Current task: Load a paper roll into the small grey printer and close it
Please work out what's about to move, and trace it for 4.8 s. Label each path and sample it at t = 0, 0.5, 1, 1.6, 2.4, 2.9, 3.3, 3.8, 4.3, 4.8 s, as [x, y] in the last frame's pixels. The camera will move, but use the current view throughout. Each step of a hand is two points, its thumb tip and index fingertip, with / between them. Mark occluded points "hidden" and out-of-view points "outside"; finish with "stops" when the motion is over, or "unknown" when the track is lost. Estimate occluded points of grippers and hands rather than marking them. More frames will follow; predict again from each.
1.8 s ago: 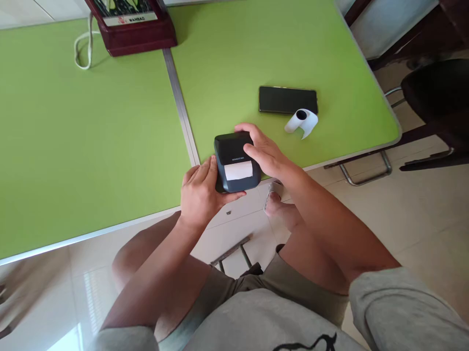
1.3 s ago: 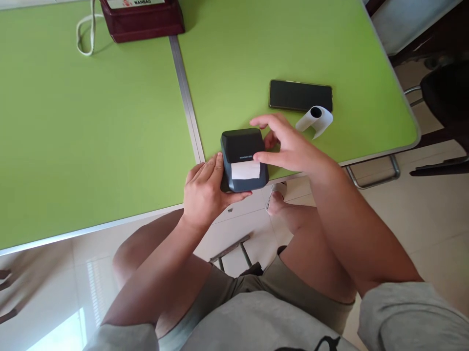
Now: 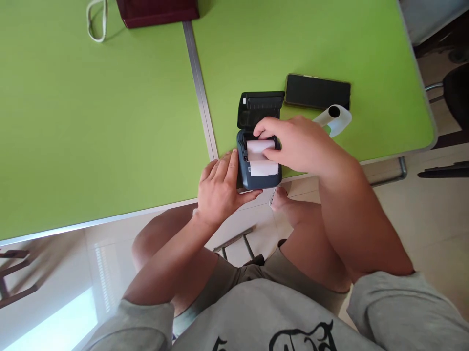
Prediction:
white paper roll with small core: [260, 151] [309, 127] [295, 126] [300, 127] stops
white paper roll with large black core: [333, 118] [333, 118] [333, 118] [329, 117] [263, 139] [259, 153] [262, 157] [265, 167] stops
left hand: [263, 187]/[239, 150] [263, 188]/[238, 147] [261, 185]/[237, 146] [264, 188]/[237, 145] [265, 189]/[237, 149] [261, 187]/[250, 155] [259, 187]/[255, 163] [260, 186]/[255, 163] [259, 185]/[251, 153] [260, 186]/[252, 151]
right hand: [266, 151]/[255, 138] [287, 132]/[295, 128] [283, 138]/[290, 121] [315, 121]/[321, 108] [269, 142]/[260, 138] [267, 156]/[263, 165] [276, 130]/[285, 98] [282, 139]/[298, 162] [265, 147]/[288, 164] [264, 144]/[284, 161]

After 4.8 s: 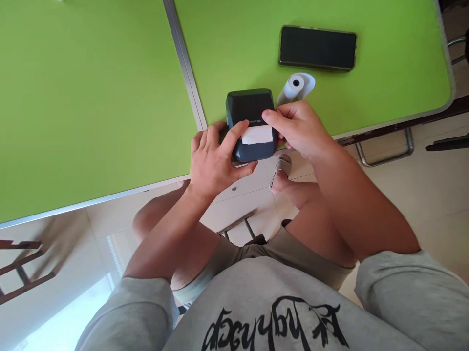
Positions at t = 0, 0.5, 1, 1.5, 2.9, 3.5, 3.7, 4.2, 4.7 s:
white paper roll with small core: [295, 87] [295, 87] [295, 87] [295, 87] [295, 87] [295, 87] [295, 87] [288, 91] [253, 108]
white paper roll with large black core: [257, 135] [257, 135] [257, 135] [257, 135] [357, 54] [344, 73] stops
left hand: [255, 162]/[244, 123] [259, 167]/[230, 116] [258, 163]/[231, 118] [255, 164]/[227, 119] [252, 163]/[227, 119] [256, 163]/[228, 116] [255, 162]/[227, 117] [254, 165]/[229, 119] [257, 163]/[228, 116]
right hand: [255, 112]/[279, 131] [257, 121]/[282, 135] [256, 130]/[281, 134] [263, 131]/[283, 118] [348, 49]/[350, 54] [329, 80]/[358, 38] [289, 100]/[298, 52] [275, 101]/[278, 75] [259, 111]/[250, 111]

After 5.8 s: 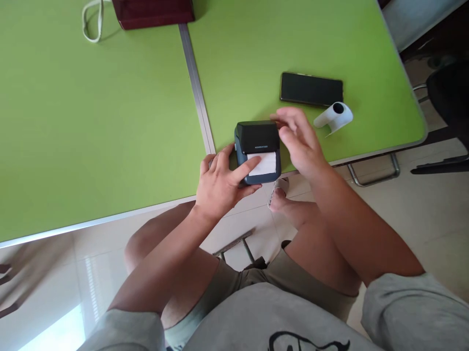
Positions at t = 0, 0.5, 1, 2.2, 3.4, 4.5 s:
white paper roll with small core: [262, 163] [260, 162] [260, 162] [260, 162] [308, 117] [292, 114]
white paper roll with large black core: [335, 115] [335, 115] [335, 115] [335, 115] [335, 115] [337, 105]
left hand: [259, 183]/[256, 157] [258, 183]/[245, 145] [261, 184]/[236, 145] [254, 184]/[237, 142] stops
right hand: [279, 130]/[277, 114] [265, 143]/[257, 110] [282, 132]/[271, 123] [277, 113]/[277, 98] [286, 126]/[293, 122] [322, 115]/[336, 86]

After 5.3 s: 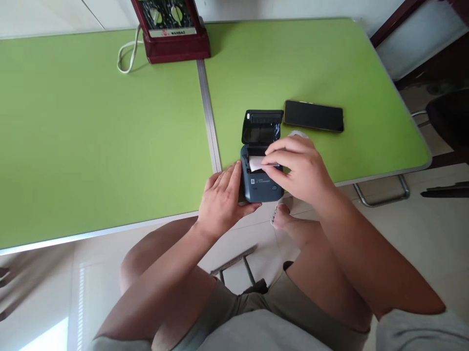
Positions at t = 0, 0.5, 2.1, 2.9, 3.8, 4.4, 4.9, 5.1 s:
white paper roll with small core: [297, 135] [297, 135] [297, 135] [297, 135] [297, 135] [297, 135] [294, 140] [296, 145]
white paper roll with large black core: [259, 163] [265, 172] [264, 179] [264, 179] [365, 118] [324, 133] [331, 136] [331, 136]
left hand: [259, 203]/[241, 161] [260, 202]/[260, 177] [259, 203]/[242, 162] [262, 202]/[237, 161] [262, 203]/[241, 162] stops
right hand: [265, 161]/[264, 172] [271, 139]/[275, 108] [278, 156]/[291, 178] [272, 138]/[290, 147] [361, 117]/[338, 108] [314, 140]/[320, 127] [285, 146]/[286, 124] [288, 150]/[292, 129]

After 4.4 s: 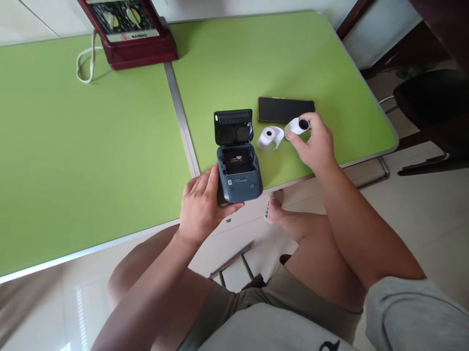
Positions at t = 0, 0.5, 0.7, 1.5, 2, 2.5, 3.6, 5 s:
white paper roll with small core: [269, 137] [269, 137] [272, 142] [243, 153] [238, 163] [244, 169] [244, 180] [242, 166]
left hand: [245, 200]/[220, 163] [245, 201]/[220, 162] [246, 203]/[221, 163] [246, 202]/[220, 165] [246, 202]/[222, 162] [244, 203]/[238, 177] [247, 203]/[221, 163] [246, 204]/[222, 164]
right hand: [289, 134]/[294, 121] [262, 144]/[259, 122] [265, 146]/[266, 126] [246, 157]/[241, 154] [244, 164]/[244, 172] [257, 135]/[256, 113] [254, 146]/[247, 143] [243, 158]/[240, 156]

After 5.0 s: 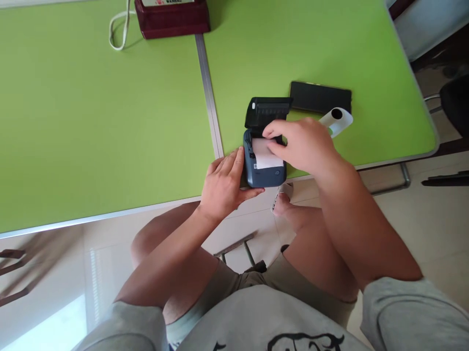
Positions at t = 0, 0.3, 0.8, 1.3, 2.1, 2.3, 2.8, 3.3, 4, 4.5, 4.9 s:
white paper roll with small core: [266, 151] [264, 151] [308, 130] [295, 128] [301, 126] stops
white paper roll with large black core: [336, 120] [336, 120] [336, 120] [336, 120] [343, 110] [279, 140] [262, 147] [267, 156] [267, 165] stops
left hand: [264, 190]/[245, 148] [263, 190]/[244, 147] [265, 191]/[246, 145] [265, 190]/[245, 146] [265, 191]/[245, 144] [266, 190]/[245, 146] [263, 190]/[244, 145] [262, 189]/[258, 163] [259, 186]/[256, 155] [265, 190]/[244, 148] [265, 190]/[246, 149]
right hand: [267, 143]/[265, 140] [272, 151]/[256, 138] [288, 134]/[297, 131] [284, 137]/[293, 117] [323, 122]/[349, 103] [281, 145]/[270, 132] [269, 143]/[263, 153] [278, 130]/[287, 92] [270, 150]/[292, 166] [282, 137]/[295, 166] [266, 162]/[291, 168]

